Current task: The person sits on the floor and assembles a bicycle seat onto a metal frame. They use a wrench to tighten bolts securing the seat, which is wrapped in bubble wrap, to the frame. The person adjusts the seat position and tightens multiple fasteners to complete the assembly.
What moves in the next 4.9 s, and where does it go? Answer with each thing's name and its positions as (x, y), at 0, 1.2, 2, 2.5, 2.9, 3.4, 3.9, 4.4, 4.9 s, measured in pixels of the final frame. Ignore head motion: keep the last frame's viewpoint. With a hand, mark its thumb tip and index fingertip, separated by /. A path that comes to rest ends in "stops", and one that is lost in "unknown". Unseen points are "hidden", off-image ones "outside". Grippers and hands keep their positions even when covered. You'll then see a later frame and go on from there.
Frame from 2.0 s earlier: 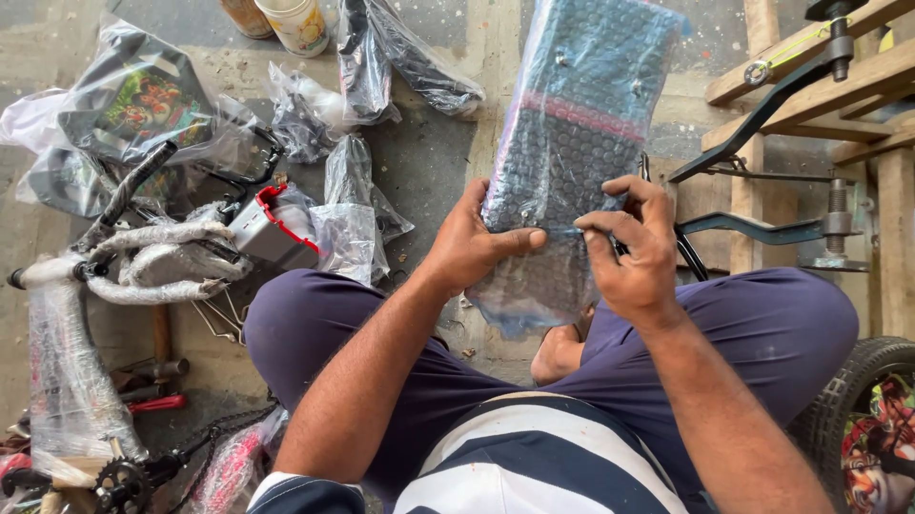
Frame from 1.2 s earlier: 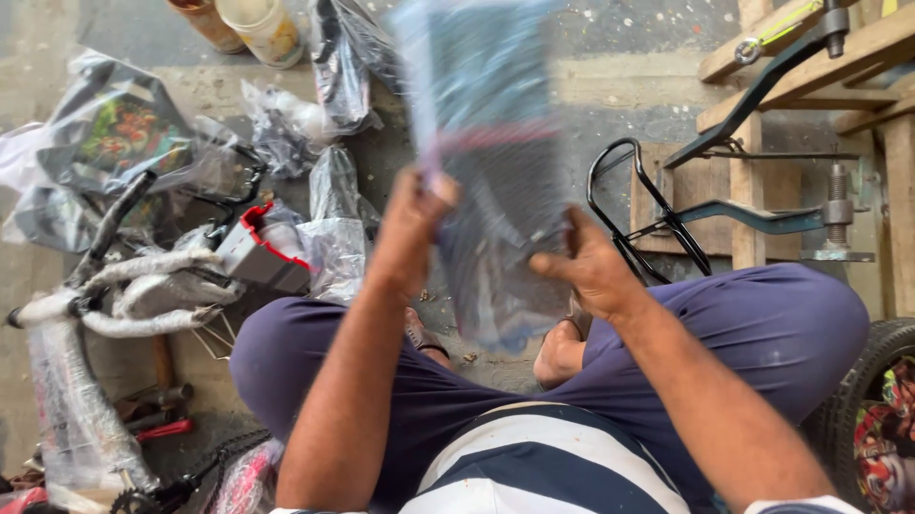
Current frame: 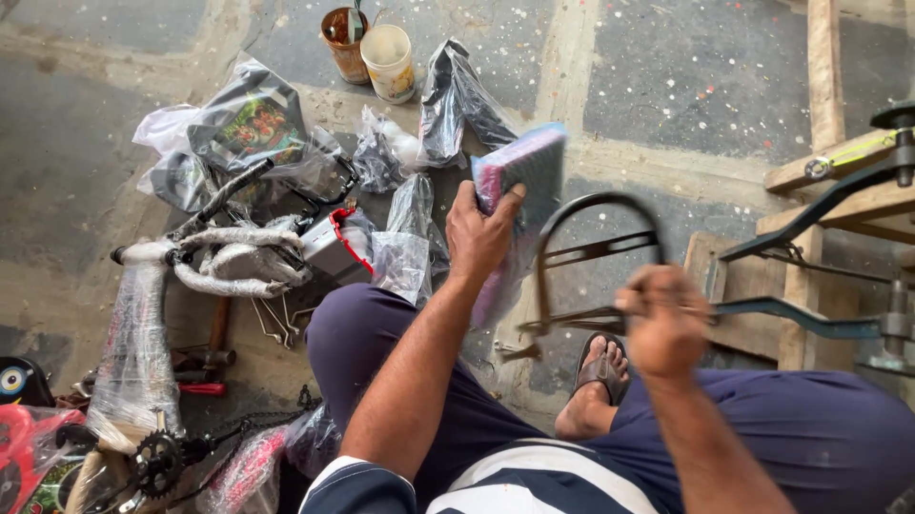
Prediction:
bubble-wrapped seat pad: (515, 207) (534, 254) (525, 227) (533, 224) (493, 208) (503, 183) (511, 192) (519, 185) (520, 189)
black metal carrier frame: (598, 278) (553, 289) (544, 261) (545, 261) (519, 241) (522, 222) (531, 227) (538, 228) (540, 232)
left hand: (519, 191)/(487, 193) (507, 223)/(488, 203) (516, 224)/(482, 183) (515, 209)/(485, 174) (492, 214)/(450, 185) (497, 196)/(455, 169) (514, 196)/(470, 175) (526, 199)/(482, 173) (529, 201)/(487, 176)
right hand: (675, 273)/(647, 286) (610, 263)/(593, 285) (586, 243)/(586, 227) (580, 237)/(574, 220) (587, 254)/(590, 251) (536, 322)/(536, 324) (585, 233)/(592, 232) (527, 238)/(524, 224) (543, 258)/(548, 239)

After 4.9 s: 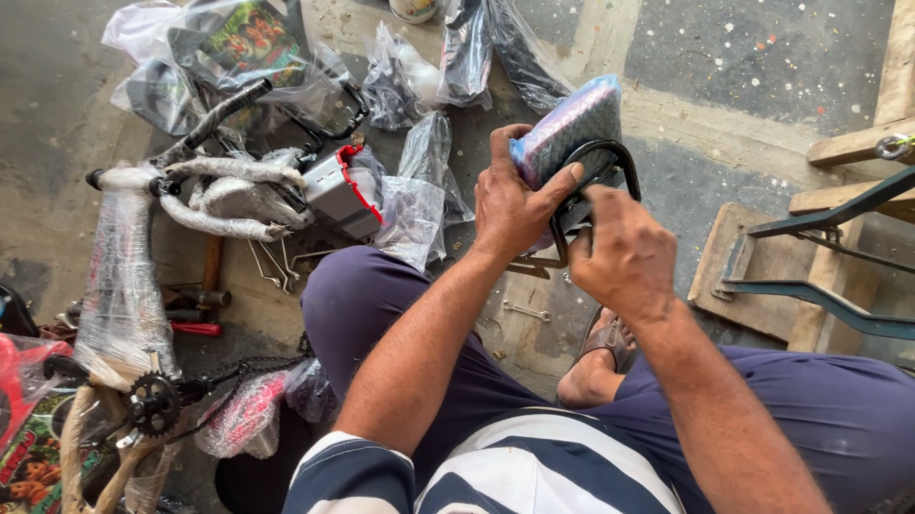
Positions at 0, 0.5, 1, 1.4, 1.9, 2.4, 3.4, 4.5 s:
bubble-wrapped seat pad: (569, 150) (579, 147) (577, 150) (578, 147) (578, 154) (554, 183) (559, 204) (550, 209)
black metal carrier frame: (583, 200) (591, 201) (592, 201) (595, 198) (597, 204) (561, 229) (566, 240) (569, 238)
small metal nut: hidden hidden hidden hidden hidden hidden (565, 290) (605, 200)
left hand: (579, 167)/(529, 130) (584, 171)/(531, 133) (585, 174)/(532, 139) (586, 175)/(533, 144) (587, 178)/(533, 148) (551, 203)/(507, 153) (576, 211)/(573, 131) (597, 195)/(577, 128)
right hand: (586, 231)/(593, 210) (575, 211)/(592, 215) (576, 206)/(587, 217) (576, 202)/(585, 220) (576, 209)/(585, 221) (612, 200)/(610, 171) (567, 284)/(572, 278) (606, 203)/(615, 192)

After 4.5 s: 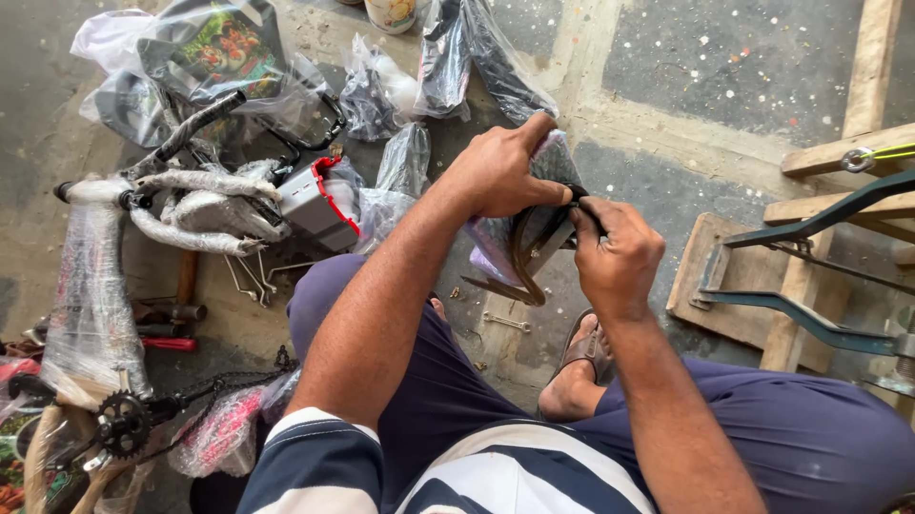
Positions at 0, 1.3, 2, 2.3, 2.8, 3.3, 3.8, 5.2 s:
bubble-wrapped seat pad: (522, 214) (524, 219) (525, 214) (529, 215) (523, 212) (524, 196) (418, 269) (448, 275)
black metal carrier frame: (540, 243) (538, 242) (538, 243) (542, 237) (533, 234) (540, 216) (446, 277) (477, 284)
left hand: (567, 201)/(547, 133) (565, 202)/(547, 128) (567, 200)/(543, 129) (568, 195)/(542, 132) (558, 193)/(528, 129) unknown
right hand: (575, 209)/(584, 198) (582, 217)/(577, 233) (575, 203)/(582, 213) (576, 198)/(582, 207) (565, 191)/(572, 202) (573, 222)/(585, 203) (523, 290)/(536, 247) (526, 286)/(555, 222)

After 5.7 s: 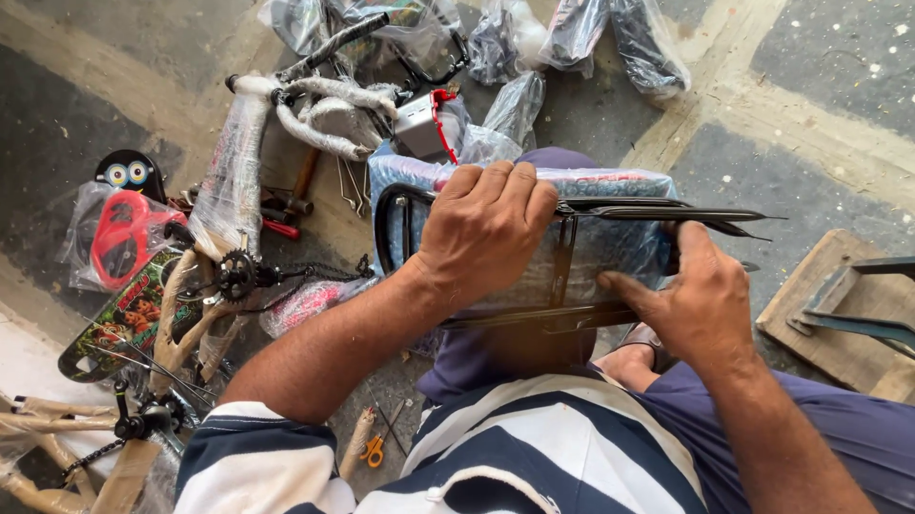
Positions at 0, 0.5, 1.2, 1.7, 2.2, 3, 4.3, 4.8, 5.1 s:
bubble-wrapped seat pad: (526, 236) (532, 231) (551, 236) (554, 234) (574, 231) (587, 239) (546, 230) stops
black metal carrier frame: (558, 260) (554, 251) (567, 249) (575, 253) (570, 250) (598, 261) (561, 256) stops
left hand: (534, 204)/(528, 196) (548, 196)/(536, 175) (563, 201)/(555, 166) (570, 229)/(550, 169) (549, 272)/(523, 166) (587, 289)/(547, 188) (585, 275)/(554, 179) (587, 262)/(558, 182) (587, 263)/(558, 182)
right hand: (600, 279)/(664, 239) (597, 284)/(658, 235) (595, 289)/(666, 236) (569, 297)/(665, 235) (657, 264)/(709, 210) (612, 258)/(620, 252) (594, 230)/(602, 216) (585, 226)/(609, 226) (580, 236)/(611, 240)

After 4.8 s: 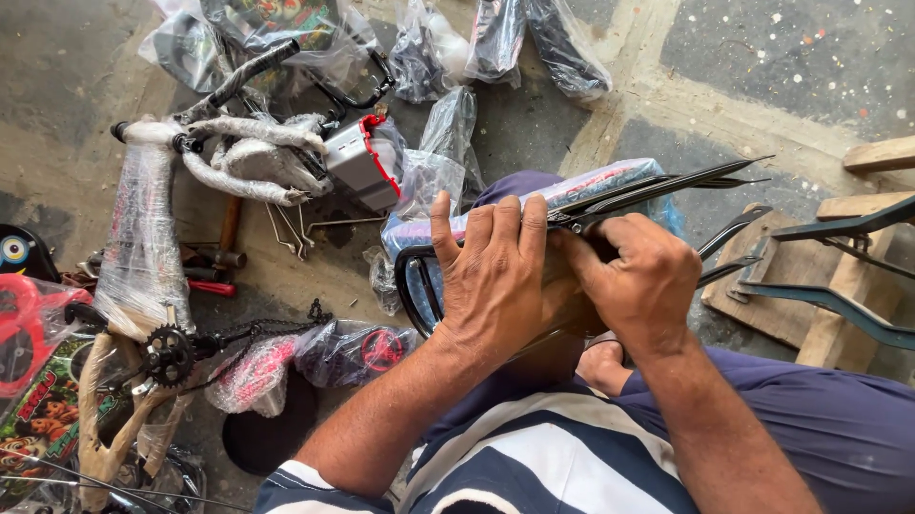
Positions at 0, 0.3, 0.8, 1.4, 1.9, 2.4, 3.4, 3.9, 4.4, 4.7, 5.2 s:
bubble-wrapped seat pad: (532, 243) (534, 243) (539, 242) (547, 263) (561, 277) (566, 276) (579, 269) (569, 276) (563, 277) stops
black metal carrier frame: (552, 268) (554, 269) (558, 269) (571, 276) (571, 284) (575, 284) (579, 281) (587, 286) stops
small metal nut: hidden hidden hidden (568, 234) (573, 249) (576, 250) (571, 252) (592, 256) stops
left hand: (574, 272)/(534, 197) (575, 272)/(533, 197) (562, 265)/(535, 196) (555, 272)/(522, 193) (528, 236)/(507, 208) (532, 234)/(509, 207) (571, 374)/(500, 195) (552, 370)/(543, 205) stops
right hand: (566, 236)/(589, 232) (564, 248)/(595, 247) (570, 227)/(594, 235) (607, 239)/(629, 205) (641, 239)/(641, 208) (645, 235)/(650, 208) (676, 213)/(679, 206) (636, 353)/(627, 321) (589, 344)/(577, 309) (591, 349)/(581, 312) (591, 355)/(580, 309)

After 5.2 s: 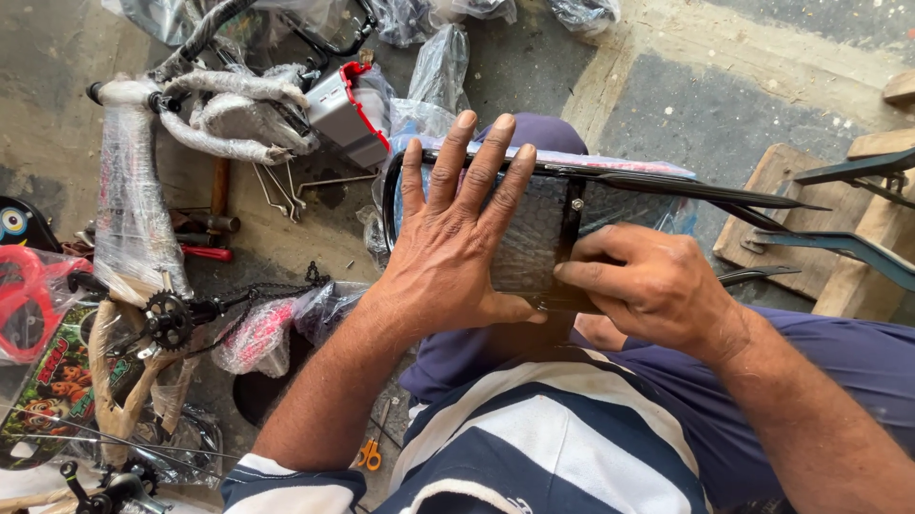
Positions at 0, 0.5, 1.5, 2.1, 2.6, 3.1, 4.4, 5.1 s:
black metal carrier frame: (565, 240) (564, 238) (565, 240) (563, 245) (565, 241) (566, 246) (566, 266) (567, 265)
small metal nut: (576, 203) (575, 201) (578, 204) (576, 209) (578, 208) (582, 215) (590, 245) (597, 241)
small metal nut: (558, 270) (561, 267) (560, 269) hidden hidden (554, 271) (551, 294) (558, 292)
left hand: (534, 328)/(525, 149) (532, 328)/(525, 148) (527, 329)/(529, 149) (524, 325)/(533, 151) (521, 322)/(533, 152) (510, 310)/(522, 195) (455, 287)/(471, 265) (469, 288)/(468, 252)
right hand: (578, 311)/(565, 263) (571, 292)/(572, 259) (557, 288)/(569, 261) (559, 285)/(561, 262) (558, 282)/(568, 261) (651, 249)/(686, 208) (652, 270)/(662, 245) (640, 275)/(663, 234)

